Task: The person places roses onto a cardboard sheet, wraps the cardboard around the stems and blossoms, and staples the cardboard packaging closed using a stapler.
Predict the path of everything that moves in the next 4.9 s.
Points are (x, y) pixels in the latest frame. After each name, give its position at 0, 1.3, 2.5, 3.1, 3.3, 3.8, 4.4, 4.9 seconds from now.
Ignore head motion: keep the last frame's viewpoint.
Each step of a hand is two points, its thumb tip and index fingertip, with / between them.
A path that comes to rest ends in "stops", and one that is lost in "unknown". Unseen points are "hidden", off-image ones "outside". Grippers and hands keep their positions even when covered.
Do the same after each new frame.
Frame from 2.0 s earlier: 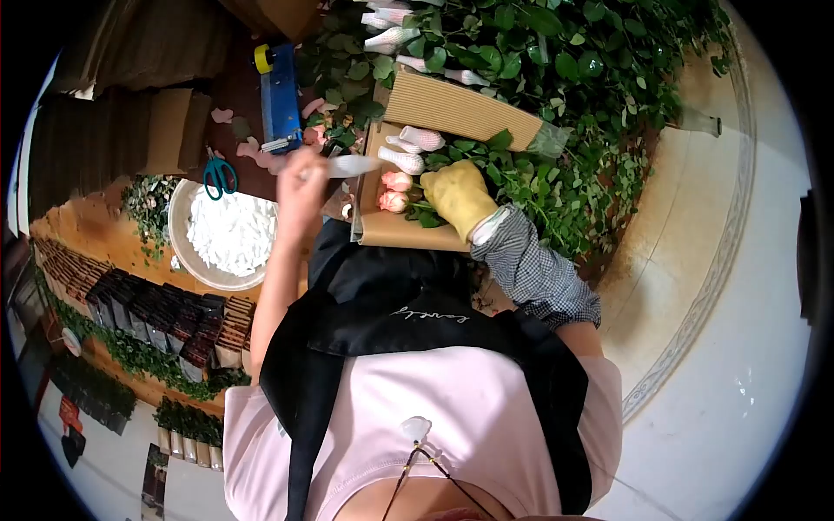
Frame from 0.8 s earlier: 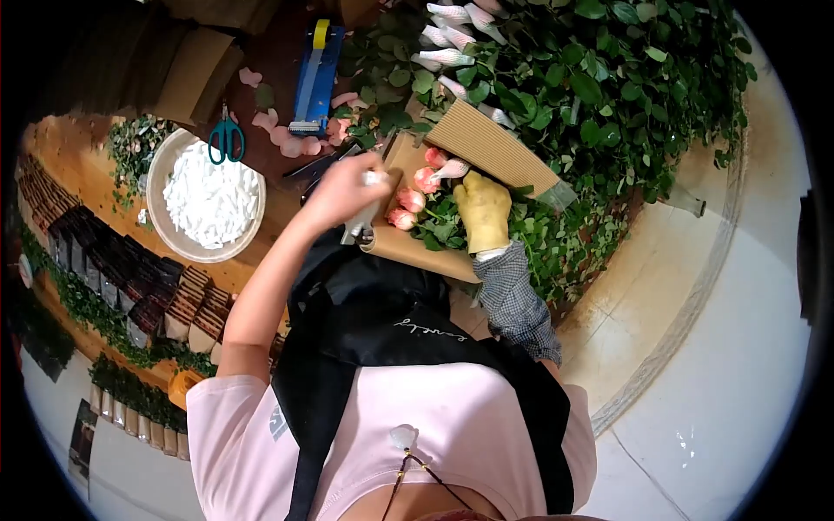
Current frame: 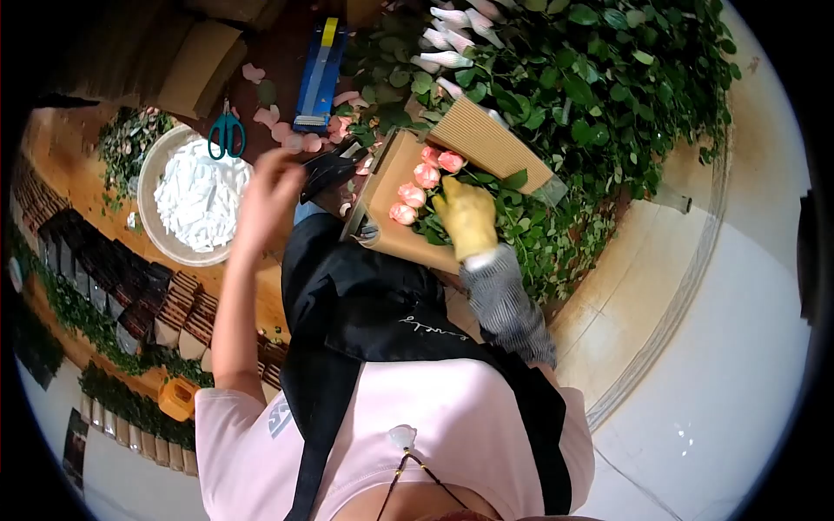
white foam net sleeve: hidden hidden hidden (461, 196) (463, 194) (201, 201) hidden hidden
pink rose with leafy stem: hidden hidden (670, 162) (514, 243) (524, 236) (501, 229) (505, 234) (480, 226)
left hand: (297, 172)/(290, 151) (310, 186)/(297, 178) (361, 189)/(360, 176) (470, 190)/(478, 180) (458, 172)/(469, 170) (278, 178)/(256, 149) (468, 230)/(474, 204) (390, 194)/(385, 185)
right hand: (439, 195)/(446, 185) (547, 232)/(533, 198) (679, 278)/(686, 268) (560, 317)/(568, 308) (554, 269)/(575, 252) (474, 235)/(479, 223) (490, 244)/(500, 216) (496, 248)/(495, 236)

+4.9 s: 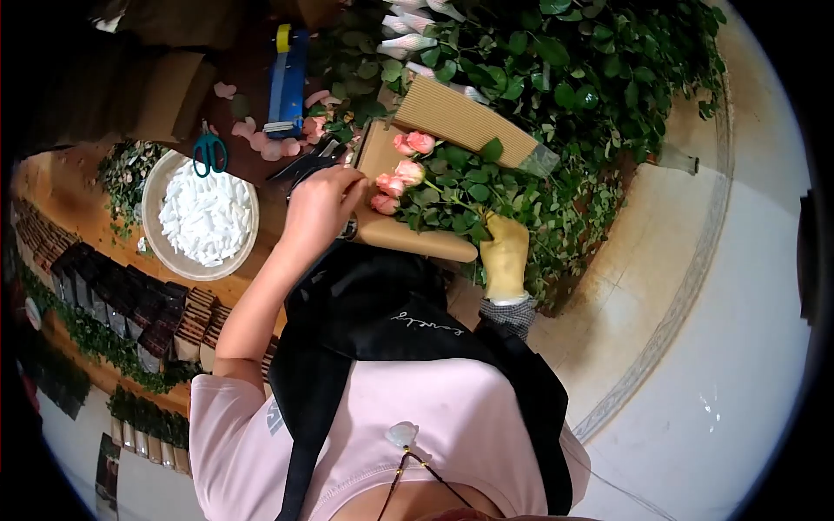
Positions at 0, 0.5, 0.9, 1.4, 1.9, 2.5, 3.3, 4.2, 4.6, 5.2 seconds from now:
left hand: (363, 185)/(357, 177) (420, 180)/(413, 172) (419, 178)/(419, 182) (351, 173)/(338, 180) (389, 202)/(384, 191) (390, 189)/(399, 179) (366, 166)/(366, 170) (396, 199)/(391, 193) (396, 203)/(391, 197) (414, 205)/(404, 186)
right hand: (489, 228)/(486, 216) (488, 228)/(488, 220) (489, 235)/(490, 234) (476, 224)/(482, 209) (417, 181)/(431, 182) (405, 215)/(409, 215) (402, 206)/(411, 167) (427, 184)/(447, 165) (428, 172)/(441, 155) (427, 177)/(425, 157)

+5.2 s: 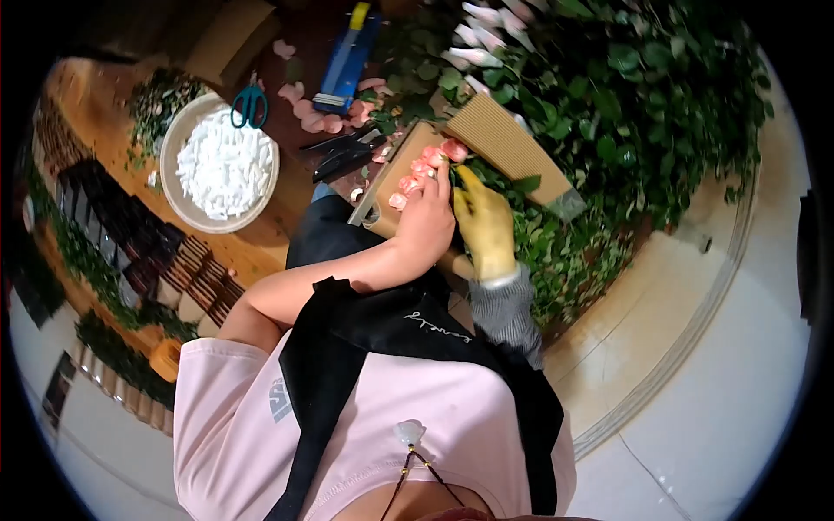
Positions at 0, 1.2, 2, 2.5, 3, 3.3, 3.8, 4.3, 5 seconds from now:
corrugated cardboard wrapper: (463, 195) (463, 195) (456, 199) (458, 200) (445, 193) (445, 190) (448, 172) (449, 172) (455, 175)
cardboard liner sheet: hidden hidden (449, 190) (452, 193) (458, 197) (463, 196) (500, 212) stops
small cardboard divider: hidden hidden (239, 40) (234, 31) (438, 186) (430, 174) (424, 167) (425, 168) (435, 159)
rose with white net sleeve: hidden hidden hidden hidden hidden hidden hidden (598, 213) (500, 280)
left hand: (439, 214)/(433, 193) (422, 202)/(443, 177) (356, 108)/(370, 99) (233, 43)/(205, 10) (437, 177)/(431, 172) (433, 175)/(409, 172) (404, 239)/(421, 197) (413, 243)/(434, 202) (424, 228)/(440, 219)
right hand: (459, 191)/(463, 171) (464, 264)/(464, 235) (437, 202)/(460, 155) (439, 199)/(458, 154) (451, 201)/(452, 188) (440, 204)/(462, 165) (550, 249)/(546, 222) (622, 252)/(632, 240) (517, 302)/(532, 288)

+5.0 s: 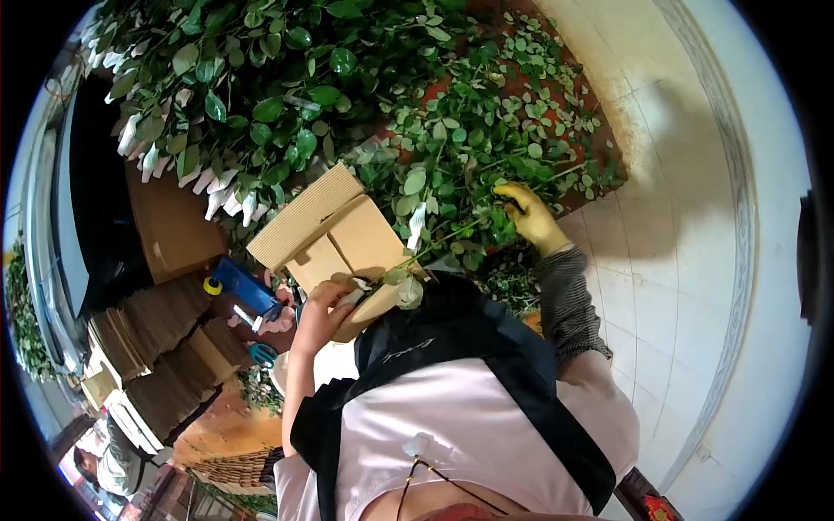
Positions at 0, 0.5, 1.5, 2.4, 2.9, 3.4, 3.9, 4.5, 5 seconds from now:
rose with white net sleeve: (433, 163) (445, 113) (434, 228) (426, 223) stops
rose with white net sleeve: hidden hidden hidden hidden hidden (352, 90) (348, 81) (352, 109) (360, 133)
left hand: (351, 305)/(349, 289) (351, 304)/(346, 292) (339, 297)/(330, 279) (349, 307)/(336, 284) stops
right hand: (506, 211)/(496, 188) (460, 104)/(452, 102) (418, 241)/(407, 216) (442, 83)/(433, 85) (414, 81)/(406, 56) (355, 96)/(354, 97) (363, 80)/(356, 68) (361, 126)/(345, 110) (373, 153)/(351, 143)

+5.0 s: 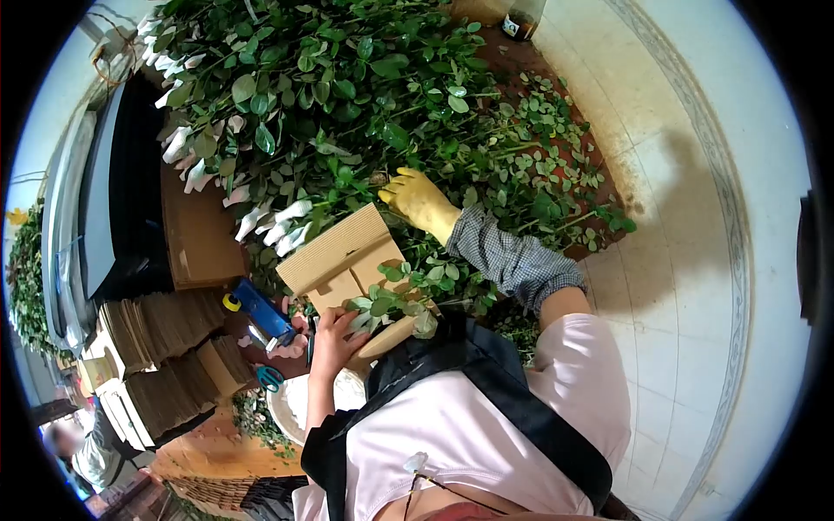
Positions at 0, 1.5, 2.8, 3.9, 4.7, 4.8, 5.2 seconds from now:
rose with white net sleeve: hidden (423, 231) (439, 262) (426, 276) (426, 276) (426, 276) hidden
rose with white net sleeve: hidden hidden (402, 157) (445, 241) (436, 246) stops
left hand: (364, 337)/(355, 315) (364, 334)/(350, 312) (348, 332)/(339, 302) (351, 331)/(335, 306) (356, 323)/(336, 301) (358, 323)/(342, 301) (355, 323)/(346, 303)
right hand: (398, 200)/(379, 188) (457, 194)/(426, 194) (408, 163)/(403, 155) (484, 223)/(469, 223) (479, 229)/(472, 222) (475, 232)/(473, 230) (467, 242)/(467, 228)

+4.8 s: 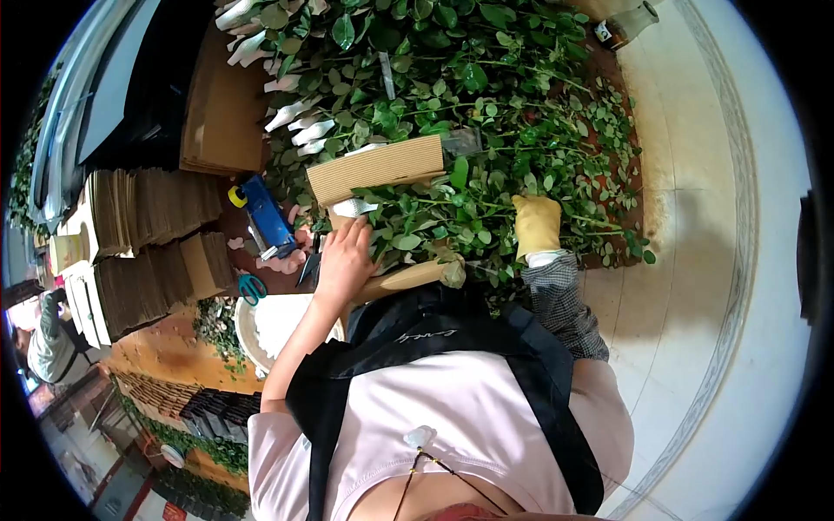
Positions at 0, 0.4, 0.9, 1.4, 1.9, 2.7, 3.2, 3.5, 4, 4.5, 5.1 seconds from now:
rose with white net sleeve: hidden hidden (449, 78) (473, 72) (471, 181) (480, 202) (475, 203) (468, 208) (469, 217) (457, 209) (424, 219)
left hand: (375, 255)/(366, 227) (374, 254)/(372, 230) (368, 263)/(365, 234) (365, 243)/(354, 230) (375, 255)/(365, 235) (372, 259)/(359, 239) (350, 265)/(343, 241) (338, 256)/(335, 248) (377, 242)/(349, 195) (367, 209)/(367, 197) (338, 270)/(339, 266)
right hand: (520, 203)/(517, 201) (502, 211)/(505, 196) (448, 101)/(435, 75) (482, 77)/(476, 79) (519, 170)/(503, 165) (507, 205)/(506, 186) (501, 213)/(493, 191) (500, 213)/(500, 187) (512, 223)/(501, 190) (492, 226)/(494, 197) (414, 250)/(384, 224)

